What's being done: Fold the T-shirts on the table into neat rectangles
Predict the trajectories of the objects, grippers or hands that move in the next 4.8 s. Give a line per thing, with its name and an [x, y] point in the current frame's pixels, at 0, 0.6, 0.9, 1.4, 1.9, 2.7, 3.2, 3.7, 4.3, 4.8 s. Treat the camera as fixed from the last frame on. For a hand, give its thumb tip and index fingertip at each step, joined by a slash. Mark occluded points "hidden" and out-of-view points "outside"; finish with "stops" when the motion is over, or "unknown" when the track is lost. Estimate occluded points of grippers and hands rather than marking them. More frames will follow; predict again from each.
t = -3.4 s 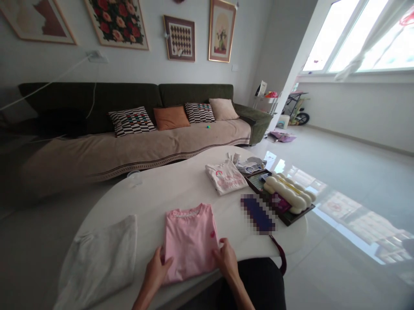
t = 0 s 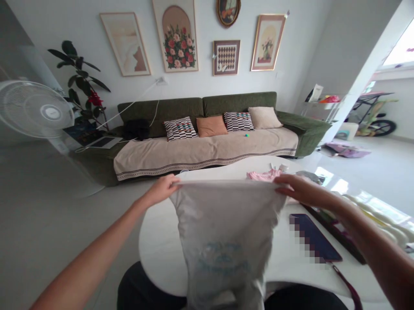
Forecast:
grey T-shirt with blue lettering: [225, 241] [225, 229] [224, 246] [225, 243] [221, 241] [223, 231] stops
left hand: [182, 183]/[181, 187] [185, 265]/[193, 266] [202, 235]/[207, 231] [208, 221]/[205, 209] [208, 220]/[205, 209] [208, 221]/[205, 209] [208, 218]/[204, 205] [209, 209]/[204, 198] [212, 221]/[208, 209] [216, 255]/[212, 231]
right hand: [277, 183]/[278, 184] [288, 258]/[278, 258] [270, 248]/[265, 249] unknown

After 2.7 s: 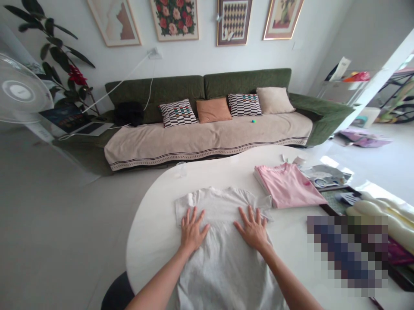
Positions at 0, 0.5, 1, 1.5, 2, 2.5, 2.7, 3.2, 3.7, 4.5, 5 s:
grey T-shirt with blue lettering: [223, 250] [223, 250] [223, 250] [223, 250] [223, 250] [223, 250] [223, 250] [229, 249] [230, 245] [242, 245] [244, 245]
left hand: [207, 226]/[204, 211] [207, 223]/[202, 207] [208, 211]/[203, 197] [212, 228]/[207, 211] [216, 275]/[212, 243] outside/[205, 281] outside/[203, 292] [173, 248]/[177, 242] [183, 200]/[182, 200] [214, 181]/[211, 181] [218, 196]/[221, 190]
right hand: [236, 224]/[240, 210] [231, 212]/[235, 199] [230, 198]/[234, 186] [247, 238]/[254, 224] [253, 258]/[259, 237] [264, 275]/[269, 252] [262, 276]/[266, 255] outside unknown

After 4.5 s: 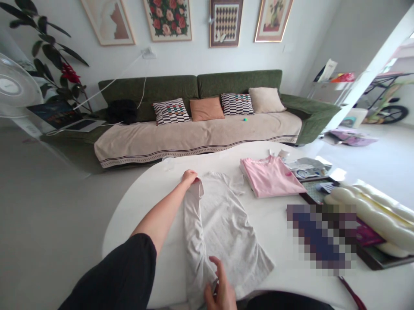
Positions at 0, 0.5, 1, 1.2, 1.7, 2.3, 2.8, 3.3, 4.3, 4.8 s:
grey T-shirt with blue lettering: [221, 232] [221, 232] [219, 232] [220, 239] [214, 238] [206, 232] [204, 228] stops
left hand: [199, 172]/[196, 172] [201, 186]/[204, 181] [212, 189]/[211, 183] [243, 193]/[241, 187] [214, 177]/[217, 178] [194, 185]/[196, 178] [213, 172]/[210, 173] [210, 167]/[207, 162] [215, 187]/[213, 178] [216, 190]/[214, 178]
right hand: [209, 283]/[212, 261] [203, 279]/[200, 260] [224, 284]/[221, 270] [262, 253]/[269, 242] [254, 263]/[245, 254] [230, 286]/[213, 256] [216, 286]/[213, 259] [219, 283]/[214, 260] [211, 249]/[211, 232] [203, 223]/[208, 206]

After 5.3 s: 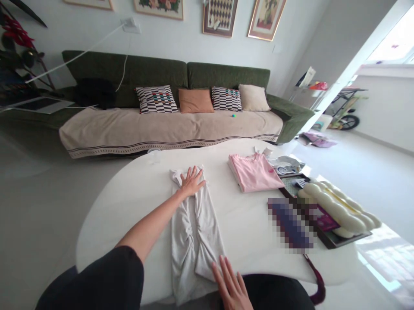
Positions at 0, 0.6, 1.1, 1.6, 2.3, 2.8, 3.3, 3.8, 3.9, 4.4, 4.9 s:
grey T-shirt with blue lettering: [195, 228] [195, 228] [194, 246] [195, 225] [189, 228] [190, 243] [203, 282] [205, 230] [209, 233] [208, 229] [211, 226]
left hand: [204, 184]/[201, 172] outside/[199, 268] outside [183, 199]/[183, 202] [183, 203]/[183, 192] [182, 217]/[181, 206] [173, 265]/[181, 258] [144, 219]/[149, 213] [159, 228]/[161, 225] [193, 243]/[191, 236] [218, 261]/[224, 242]
right hand: [217, 302]/[213, 265] [231, 285]/[214, 264] outside/[203, 309] [207, 199]/[207, 198] [196, 207]/[196, 194] [193, 225]/[193, 209] [166, 304]/[176, 258] [225, 208]/[221, 205] [231, 212]/[230, 208] [229, 240]/[232, 237] [229, 200]/[229, 201]

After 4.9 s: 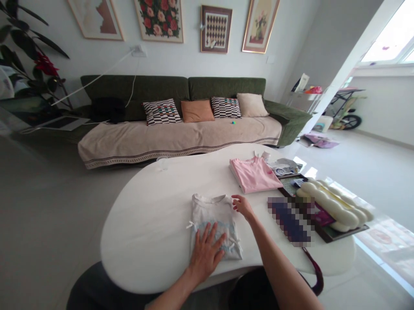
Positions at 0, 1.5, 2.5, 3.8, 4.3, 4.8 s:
pink T-shirt: [255, 174] [255, 174] [255, 174] [236, 172] [232, 174] [200, 215]
grey T-shirt with blue lettering: [215, 222] [213, 227] [262, 154] [256, 171] [253, 173] [231, 219]
left hand: [222, 251]/[227, 234] [206, 213]/[201, 200] [253, 160]/[249, 155] [179, 233]/[183, 222] stops
right hand: [231, 199]/[231, 201] [222, 217]/[227, 203] [278, 160]/[278, 157] [261, 182]/[261, 183] [252, 181]/[254, 184] [236, 232]/[238, 227]

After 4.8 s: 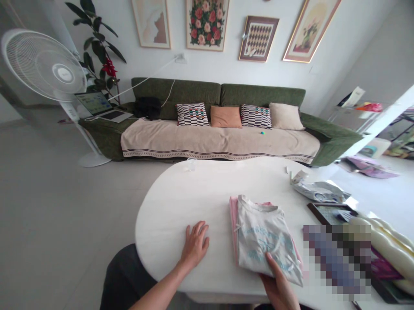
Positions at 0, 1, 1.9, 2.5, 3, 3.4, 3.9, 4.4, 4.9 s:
pink T-shirt: [234, 226] [143, 222] [132, 220] stops
grey T-shirt with blue lettering: [267, 239] [133, 249] stops
white T-shirt with cartoon duck print: hidden [174, 220] [172, 218] [170, 227] [217, 226] [262, 224] [257, 209] [251, 236] [249, 239]
white T-shirt with dark trim: hidden [153, 246] [164, 215] stops
white T-shirt with pink print: hidden [146, 254] [152, 241] stops
left hand: [205, 239]/[209, 228] [138, 226]/[147, 221] [177, 202]/[182, 199] [165, 278]/[165, 278] unknown
right hand: [269, 255]/[270, 249] [173, 274]/[173, 243] [180, 261]/[174, 262] [181, 275]/[182, 271] unknown

